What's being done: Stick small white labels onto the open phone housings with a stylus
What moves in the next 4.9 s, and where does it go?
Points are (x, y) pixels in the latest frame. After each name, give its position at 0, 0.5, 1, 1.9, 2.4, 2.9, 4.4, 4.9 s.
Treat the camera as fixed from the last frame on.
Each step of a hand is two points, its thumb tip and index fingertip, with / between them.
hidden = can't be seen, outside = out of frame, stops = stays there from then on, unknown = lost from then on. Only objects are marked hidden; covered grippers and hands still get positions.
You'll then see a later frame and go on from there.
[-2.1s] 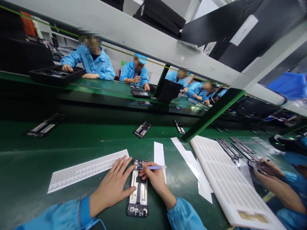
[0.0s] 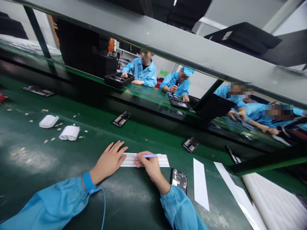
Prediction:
purple tweezer-like stylus: (149, 156) outside outside outside outside outside outside (231, 223)
open black phone housing: (179, 183) (179, 183) (179, 183) (179, 183) (179, 183) (179, 183) (179, 183) (193, 197)
left hand: (124, 155)/(127, 148) (160, 213)/(171, 205) (166, 224)/(179, 218) (166, 222)/(179, 218) (165, 221)/(182, 218) (166, 220)/(182, 219) (169, 222)/(184, 218) outside/(196, 218)
right hand: (138, 154)/(138, 156) (198, 222)/(192, 223) (193, 220)/(188, 221) (192, 220)/(188, 222) (192, 220)/(187, 221) (191, 219)/(187, 221) (191, 220)/(186, 223) (213, 205)/(206, 203)

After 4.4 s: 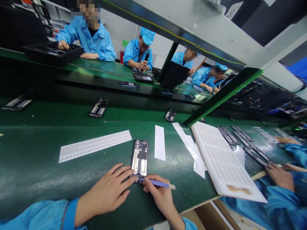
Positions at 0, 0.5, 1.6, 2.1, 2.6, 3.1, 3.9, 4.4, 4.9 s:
purple tweezer-like stylus: (158, 183) (173, 167) (168, 141) (174, 140) (177, 138) (176, 138) (177, 139) (178, 141) (158, 146)
open black phone housing: (140, 161) (140, 161) (151, 110) stops
open black phone housing: (99, 107) (99, 107) (115, 103) (129, 124) (146, 151) (142, 162) stops
left hand: (127, 189)/(139, 179) (141, 194)/(148, 175) (118, 111)/(115, 103) unknown
right hand: (145, 178)/(143, 182) (161, 160)/(158, 160) (164, 136)/(160, 138) (168, 135)/(164, 136) (170, 133)/(167, 136) (170, 133)/(168, 137) (170, 135)/(168, 137) (169, 136)/(167, 139) (148, 142)/(148, 146)

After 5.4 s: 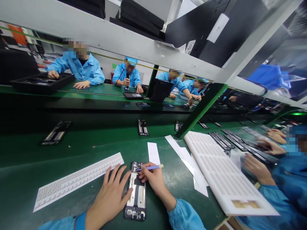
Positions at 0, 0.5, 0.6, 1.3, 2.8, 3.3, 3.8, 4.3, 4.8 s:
purple tweezer-like stylus: (152, 167) (159, 175) (159, 178) (80, 178) (160, 218) (160, 217) (159, 216) (160, 217) (163, 214)
left hand: (130, 187)/(132, 172) (133, 190)/(135, 170) (129, 193)/(130, 171) (58, 183)/(63, 172) outside/(134, 219) outside/(135, 219) outside/(135, 218) outside/(136, 216) outside/(135, 216)
right hand: (140, 166)/(142, 168) (146, 169)/(146, 170) (146, 170)/(146, 170) (59, 184)/(68, 184) (145, 213)/(143, 215) (145, 212)/(143, 213) (145, 212)/(143, 214) (145, 212)/(143, 215) (149, 207)/(148, 201)

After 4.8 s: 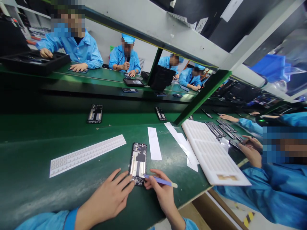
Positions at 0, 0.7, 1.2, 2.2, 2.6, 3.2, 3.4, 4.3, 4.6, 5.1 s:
purple tweezer-like stylus: (161, 181) (155, 183) (160, 180) (171, 140) (169, 140) (168, 139) (169, 139) (168, 139) (168, 140) (171, 142)
open black phone housing: (138, 164) (138, 164) (138, 164) (138, 109) (142, 112) stops
open black phone housing: (95, 114) (95, 114) (95, 114) (95, 114) (102, 113) (114, 113) (125, 156) (137, 175) stops
left hand: (130, 196)/(136, 183) (130, 195)/(135, 185) (128, 190)/(136, 183) (136, 114)/(135, 113) unknown
right hand: (149, 176)/(148, 172) (143, 181)/(141, 184) (147, 178)/(145, 180) (166, 135)/(162, 137) (163, 136)/(161, 138) (162, 136)/(160, 137) (162, 136)/(161, 137) (161, 136)/(160, 137) (161, 136)/(159, 137) (161, 139)/(160, 140)

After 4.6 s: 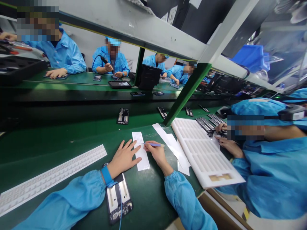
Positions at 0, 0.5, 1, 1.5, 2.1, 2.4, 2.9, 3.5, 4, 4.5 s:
purple tweezer-like stylus: (154, 145) (156, 148) (126, 165) (126, 165) (128, 166) (116, 159) (52, 173) (48, 177) (97, 170) (143, 198)
left hand: (140, 159)/(142, 146) (130, 168)/(132, 153) (106, 188)/(105, 170) (107, 191)/(107, 172) (105, 190)/(108, 175) (76, 199)/(81, 182) (4, 203)/(24, 188) (7, 202)/(27, 185) (15, 210)/(34, 193) outside/(112, 214)
right hand: (146, 142)/(146, 143) (146, 146)/(146, 147) (112, 170)/(115, 169) (112, 170)/(115, 170) (114, 169)/(117, 169) (101, 163)/(106, 160) (25, 190)/(34, 187) (16, 193)/(33, 188) (79, 178)/(83, 175) (130, 207)/(128, 207)

